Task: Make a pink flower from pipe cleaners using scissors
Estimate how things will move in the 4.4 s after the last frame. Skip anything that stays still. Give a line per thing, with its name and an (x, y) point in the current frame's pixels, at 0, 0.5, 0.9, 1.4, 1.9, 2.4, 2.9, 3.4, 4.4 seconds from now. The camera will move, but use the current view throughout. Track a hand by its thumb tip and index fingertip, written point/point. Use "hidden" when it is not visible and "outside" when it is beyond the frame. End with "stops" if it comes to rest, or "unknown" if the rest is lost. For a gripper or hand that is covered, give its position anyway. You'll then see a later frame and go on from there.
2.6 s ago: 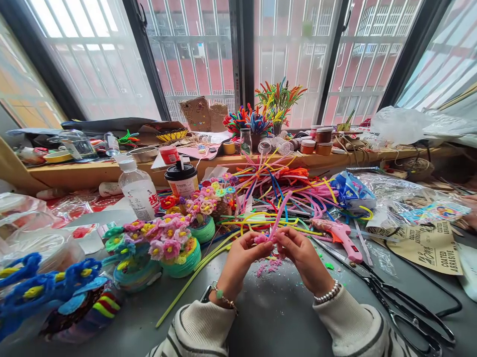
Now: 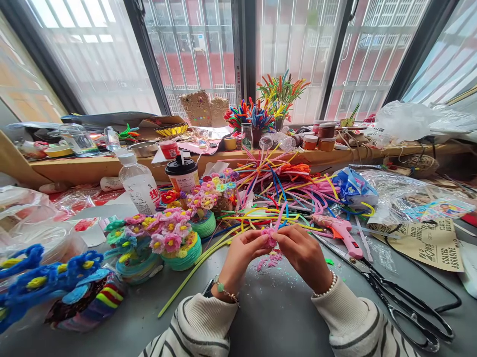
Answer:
right hand: (277, 242)/(269, 239) (283, 229)/(278, 224) (277, 231)/(275, 239) (273, 235)/(274, 241) (278, 237)/(271, 233) (278, 243)/(266, 236) (274, 240)/(269, 239) (273, 237)/(272, 243) (274, 235)/(273, 238)

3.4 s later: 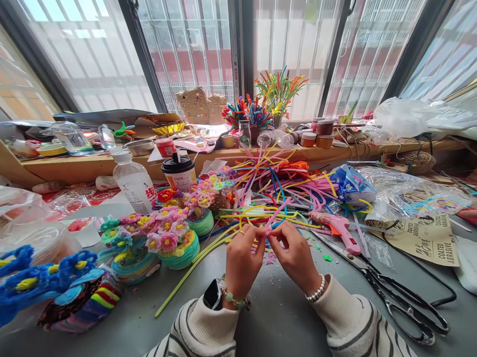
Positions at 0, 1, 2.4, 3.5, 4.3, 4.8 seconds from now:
left hand: (268, 238)/(271, 237) (265, 229)/(264, 227) (268, 236)/(269, 232) (268, 234)/(268, 231) (268, 232)/(253, 229) (266, 229)/(265, 225)
right hand: (271, 234)/(270, 240) (272, 232)/(271, 236) (273, 238)/(270, 240) (272, 229)/(271, 238) (273, 230)/(271, 236) (276, 227)/(275, 230)

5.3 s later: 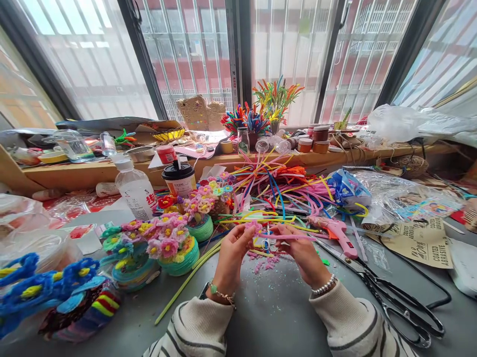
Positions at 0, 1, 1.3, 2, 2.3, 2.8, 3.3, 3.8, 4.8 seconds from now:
pink pipe cleaner flower with stem: (255, 230) (252, 233) (253, 236) (257, 236) (258, 237) (260, 233) (252, 234) (251, 233) (245, 230)
small scissors: (268, 241) (269, 239) (270, 245) (276, 234) (272, 235) (271, 243) (264, 252) (264, 251) (286, 231)
left hand: (255, 229)/(254, 227) (251, 227)/(254, 226) (252, 229)/(256, 228) (258, 231)/(259, 233) (260, 233)/(262, 239) (260, 233)/(265, 230) (253, 231)/(250, 234) (252, 230)/(249, 235) (244, 226)/(243, 227)
right hand: (278, 228)/(271, 231) (268, 241)/(276, 245) (278, 247)/(281, 249) (267, 238)/(269, 247) (260, 244)/(266, 254) (266, 235)/(268, 249) (259, 255)/(263, 272) (256, 255)/(263, 276) (283, 236)/(277, 254)

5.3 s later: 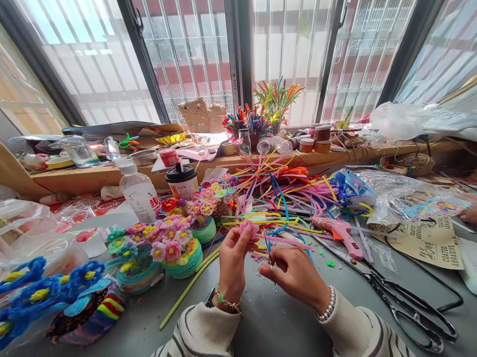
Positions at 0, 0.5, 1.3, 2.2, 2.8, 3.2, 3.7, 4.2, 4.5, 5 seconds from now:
pink pipe cleaner flower with stem: (250, 230) (256, 234) (253, 230) (239, 227) (257, 230) (263, 233) (260, 232) (279, 241) (291, 231) (261, 234)
small scissors: (269, 254) (268, 255) (267, 250) (271, 249) (283, 237) (279, 251) (281, 244) (292, 228) (308, 224) (291, 228)
left hand: (251, 228)/(250, 234) (257, 231)/(255, 238) (255, 229)/(255, 234) (238, 224)/(240, 222) (261, 231)/(262, 226) (263, 233)/(265, 228) (259, 233)/(261, 227) (277, 246)/(281, 237) (281, 253)/(285, 252) (263, 234)/(264, 231)
right hand: (256, 268)/(276, 275) (257, 264)/(274, 278) (257, 258)/(272, 278) (264, 264)/(281, 280) (281, 244)/(283, 258) (270, 264)/(293, 269) (272, 255)/(296, 264) (280, 237)/(281, 246) (294, 223)/(294, 235) (282, 231)/(275, 245)

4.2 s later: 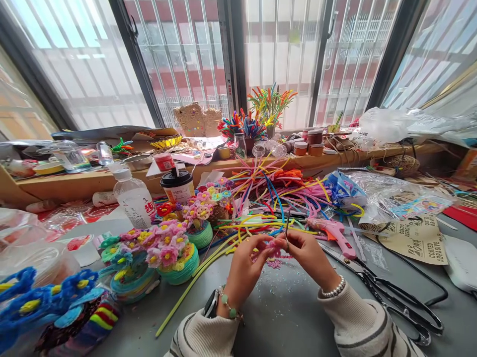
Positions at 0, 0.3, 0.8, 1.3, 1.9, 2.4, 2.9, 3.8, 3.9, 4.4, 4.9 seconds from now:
pink pipe cleaner flower with stem: (274, 244) (286, 233) (257, 238) (252, 237) (251, 237) (254, 237) (251, 237) (255, 235) (255, 236) (258, 237) (260, 237)
small scissors: (287, 231) (302, 226) (286, 231) (262, 259) (267, 255) (269, 257) (268, 255) (273, 254) (273, 253) (279, 250) (280, 254)
left hand: (273, 249)/(276, 240) (276, 256)/(280, 255) (259, 238)/(260, 234) (252, 235)/(253, 232) (251, 234)/(252, 231) (256, 235)/(256, 233) (252, 234)/(247, 230) (259, 238)/(245, 229) (259, 237)/(244, 229) (261, 238)/(247, 233) (262, 239)/(249, 231)
right hand: (276, 240)/(276, 249) (289, 226)/(289, 238) (277, 234)/(271, 249) (260, 268)/(258, 278) (260, 263)/(278, 279) (259, 265)/(280, 273) (262, 261)/(284, 274) (263, 268)/(283, 270) (264, 268)/(284, 271) (272, 262)/(289, 266) (273, 269)/(288, 261)

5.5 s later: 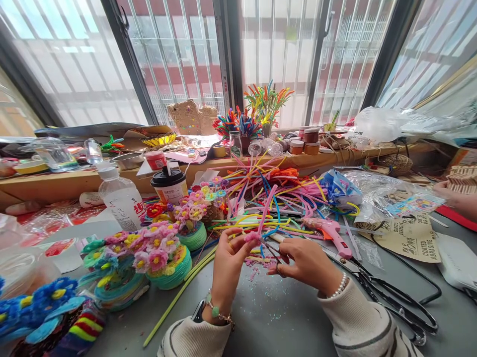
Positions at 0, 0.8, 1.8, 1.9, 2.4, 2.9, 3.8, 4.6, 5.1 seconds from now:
pink pipe cleaner flower with stem: (253, 238) (251, 236) (261, 242) (260, 242) (262, 245) (265, 248) (264, 245) stops
left hand: (256, 239)/(241, 231) (255, 238)/(240, 231) (264, 245)/(256, 242) (264, 245)/(257, 239) (270, 250)/(268, 246) (270, 251)/(271, 254) (267, 250)/(270, 249) (265, 247)/(263, 244) (267, 250)/(264, 251)
right hand: (268, 272)/(285, 265) (271, 257)/(283, 265) (266, 248)/(262, 248) (266, 248)/(263, 247) (269, 244)/(267, 248) (271, 249)/(271, 251) (271, 247)/(263, 242) (269, 245)/(265, 239) (271, 251)/(263, 249)

